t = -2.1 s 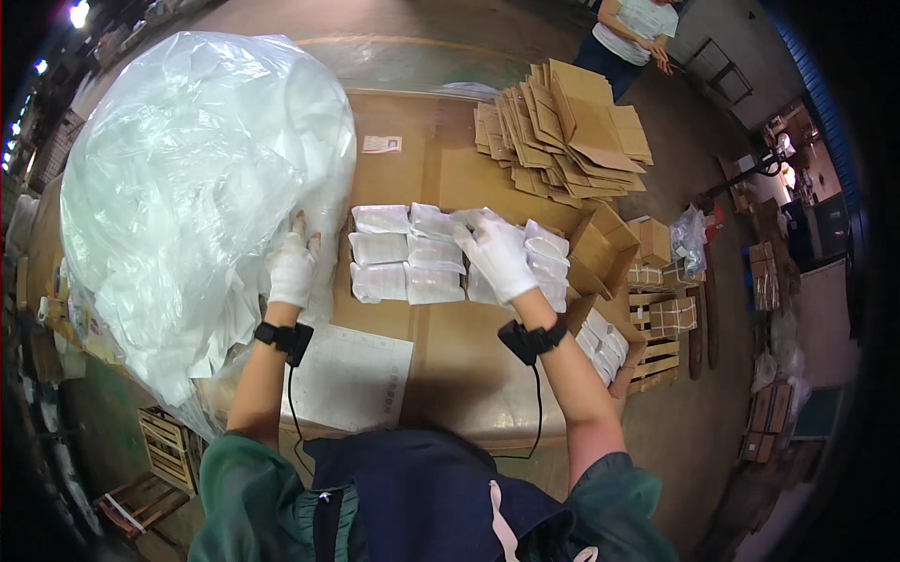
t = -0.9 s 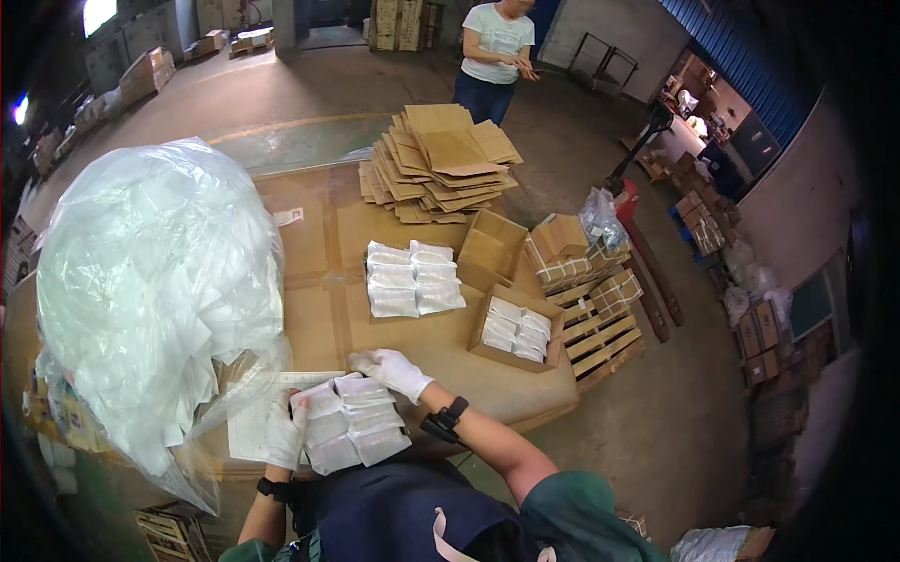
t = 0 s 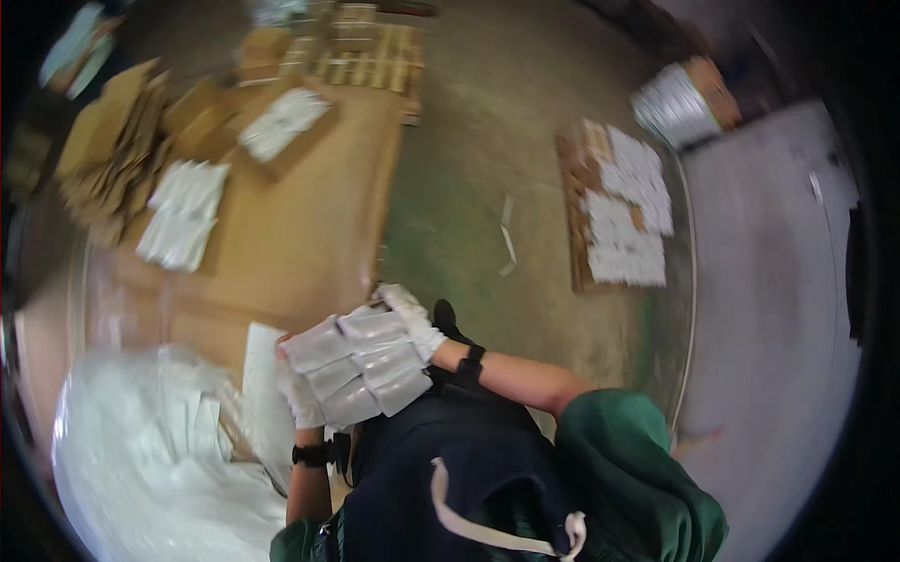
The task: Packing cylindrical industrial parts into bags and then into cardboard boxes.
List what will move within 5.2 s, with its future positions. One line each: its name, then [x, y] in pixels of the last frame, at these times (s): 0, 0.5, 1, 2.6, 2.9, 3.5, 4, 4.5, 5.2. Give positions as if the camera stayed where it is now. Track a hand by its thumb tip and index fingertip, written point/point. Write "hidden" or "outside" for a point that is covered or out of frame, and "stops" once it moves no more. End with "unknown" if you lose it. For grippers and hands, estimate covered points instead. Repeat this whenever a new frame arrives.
cardboard box full of white bagged parts: [357, 367] [430, 361] [584, 292] [628, 218] [635, 206] stops
left hand: [293, 344]/[312, 337] [346, 335]/[366, 334] [557, 241]/[552, 257] [608, 226]/[605, 224] [612, 198]/[609, 208] [605, 180]/[601, 187] [566, 248]/[552, 252] [427, 241]/[414, 244] [184, 280]/[175, 285]
right hand: [390, 290]/[377, 297] [458, 295]/[426, 323] [595, 261]/[571, 271] [640, 209]/[635, 214] [646, 221]/[642, 225] [646, 201]/[640, 202] [586, 205]/[575, 205] [490, 188]/[479, 195] [198, 152]/[194, 156]

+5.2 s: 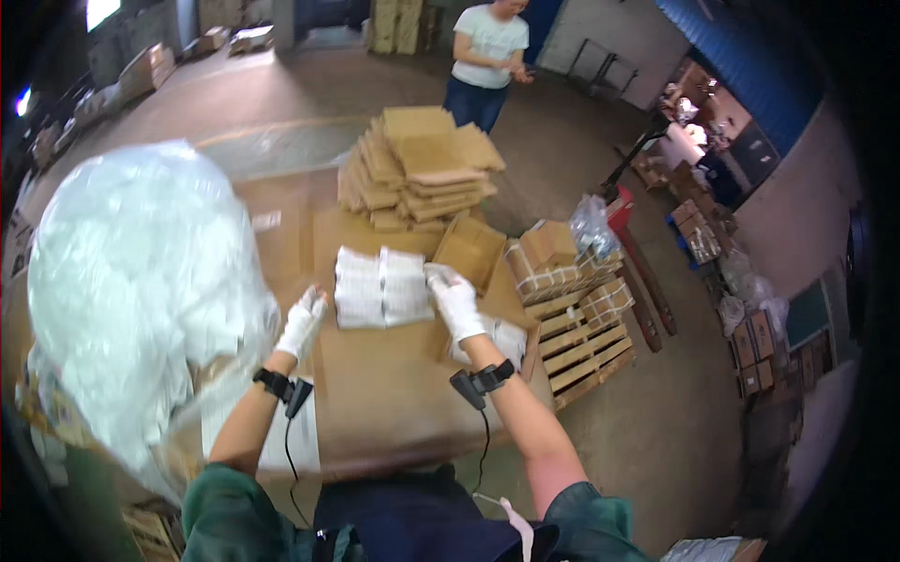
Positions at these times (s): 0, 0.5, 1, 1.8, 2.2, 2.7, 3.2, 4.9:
cardboard box full of white bagged parts: [382, 288] [374, 298] [368, 373] [365, 431] [385, 470] [393, 489] outside [496, 543]
left hand: [325, 299]/[318, 287] [342, 265]/[340, 263] [326, 333]/[329, 328] [322, 390]/[327, 371] [372, 412]/[377, 404] [374, 442]/[383, 424] [472, 485]/[463, 498] [469, 507]/[469, 511]
right hand: [432, 276]/[428, 271] [386, 251]/[400, 264] [377, 339]/[395, 341] [421, 415]/[423, 415] [444, 470]/[440, 463] [454, 488]/[426, 474] [498, 559]/[481, 541] [488, 553]/[481, 559]

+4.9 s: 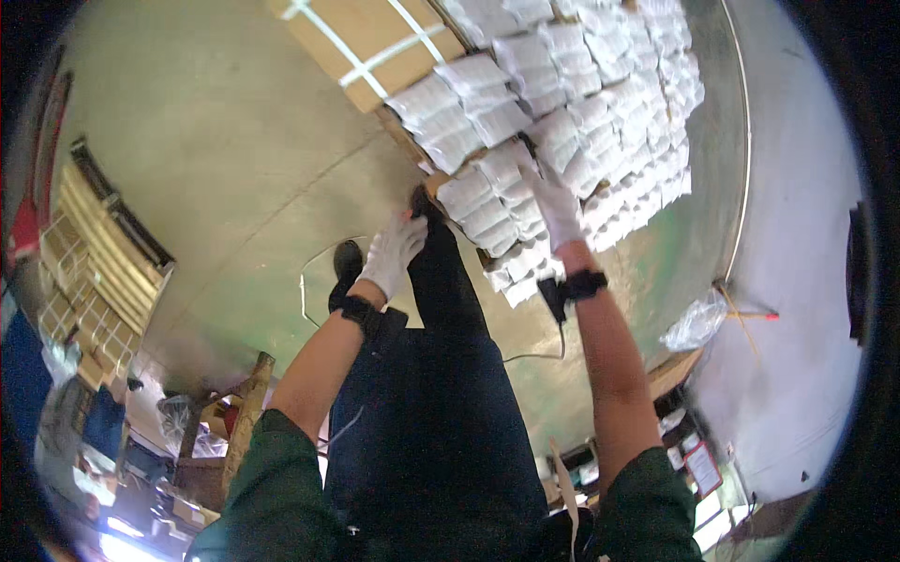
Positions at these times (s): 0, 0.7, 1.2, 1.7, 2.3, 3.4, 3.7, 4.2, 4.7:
left hand: [400, 236]/[415, 221] [320, 477]/[322, 463] [260, 484]/[264, 472] [202, 514]/[206, 511] [189, 534]/[189, 533] outside [170, 546]/[165, 546] [140, 485]/[133, 467] [122, 452]/[117, 436]
right hand: [520, 165]/[537, 158] [413, 338]/[432, 338] [212, 358]/[217, 327] [150, 357]/[155, 344] [150, 448]/[151, 434] [111, 483]/[109, 473] [108, 491]/[109, 482] [57, 421]/[56, 415] [66, 407]/[71, 404]

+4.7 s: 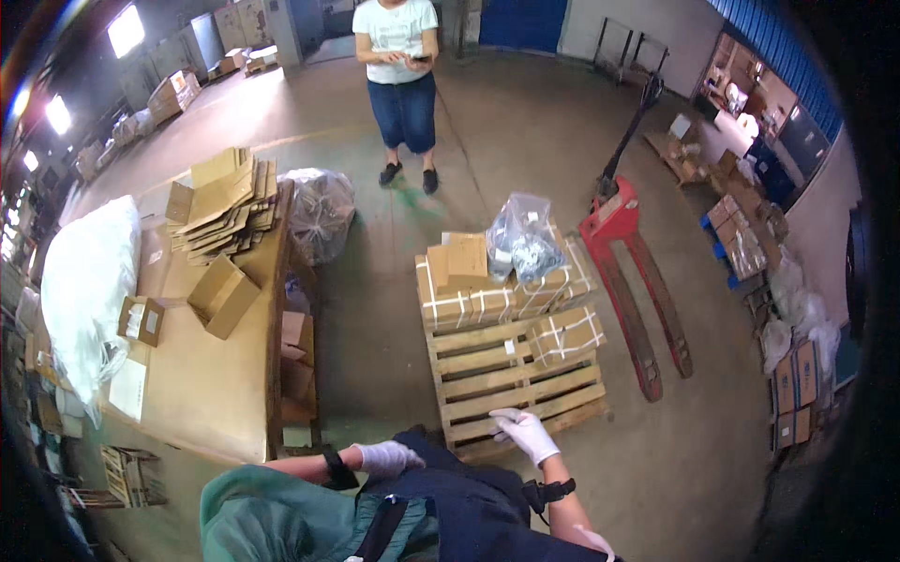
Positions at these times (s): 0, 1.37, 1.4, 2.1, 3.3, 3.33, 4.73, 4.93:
small metal utility knife: hidden hidden hidden [552, 343] [594, 351] [593, 350] [639, 395] [640, 393]
left hand: [403, 466]/[421, 466] [522, 354]/[519, 355] [524, 346]/[521, 347] [545, 347]/[543, 347] [581, 330]/[585, 328] [587, 327]/[592, 325] [601, 376]/[596, 377] [597, 377]/[591, 379]
right hand: [499, 418]/[494, 413] [577, 377]/[576, 386] [578, 371]/[576, 381] [553, 344]/[557, 347] [594, 349]/[589, 357] [596, 346]/[592, 355] [637, 395]/[635, 406] [641, 390]/[634, 407]

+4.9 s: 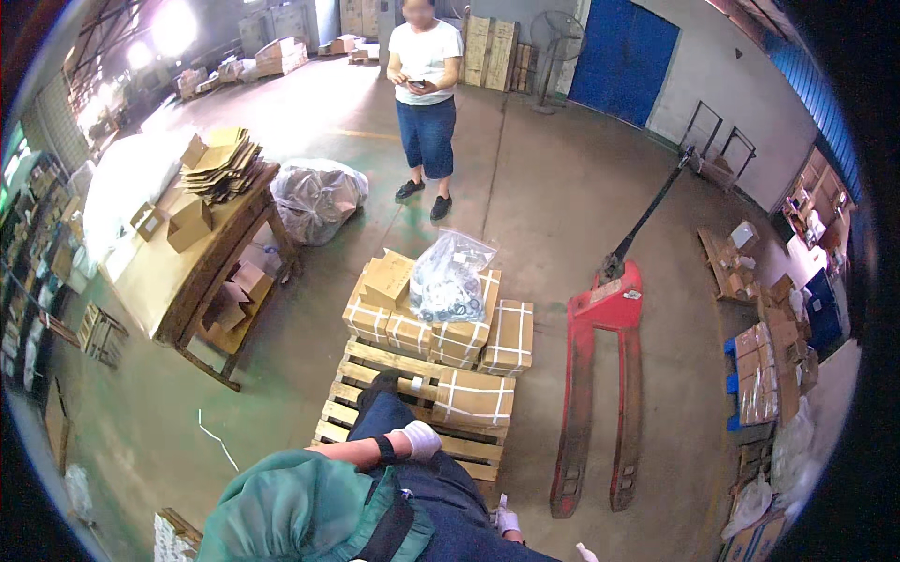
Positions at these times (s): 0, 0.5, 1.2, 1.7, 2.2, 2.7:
small metal utility knife: [502, 502] [500, 506] [508, 506] [514, 521] [507, 481] [506, 424]
left hand: [431, 448]/[427, 446] [430, 454]/[427, 452] [456, 368]/[452, 364] [446, 429]/[443, 424] [409, 436]/[410, 429] [391, 405]/[394, 402]
right hand: [504, 499]/[487, 512] [500, 506]/[485, 516] [508, 503]/[493, 514] [521, 512]/[503, 526] [508, 480]/[499, 490] [505, 422]/[503, 432]

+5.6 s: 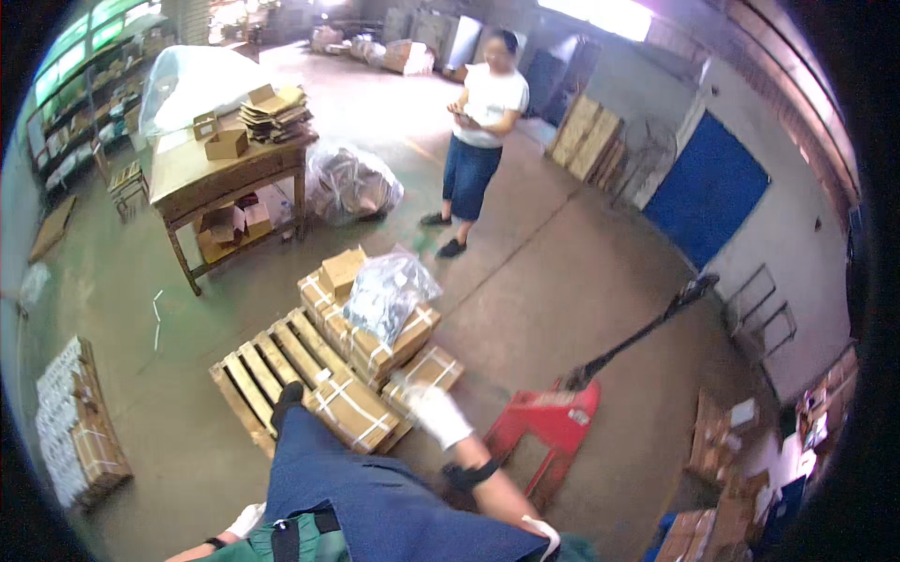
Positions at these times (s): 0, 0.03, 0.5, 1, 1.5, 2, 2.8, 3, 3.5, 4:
small metal utility knife: [402, 385] [399, 392] [408, 423] [463, 382] [391, 406] [417, 399] [431, 398] [426, 397] [476, 332] [436, 405]
left hand: [270, 510]/[279, 511] [270, 508]/[280, 509] [245, 493]/[255, 494] [235, 515]/[244, 517] [210, 498]/[220, 499] [240, 525]/[249, 526] [227, 528]/[237, 530] [253, 537]/[264, 539] [258, 491]/[263, 488] [320, 459]/[331, 453]
right hand: [409, 393]/[404, 388] [402, 405]/[398, 402] [414, 429]/[408, 438] [459, 394]/[462, 385] [396, 407]/[387, 410] [424, 404]/[413, 410] [434, 401]/[423, 407] [429, 401]/[420, 405] [484, 345]/[473, 339] [439, 412]/[430, 420]

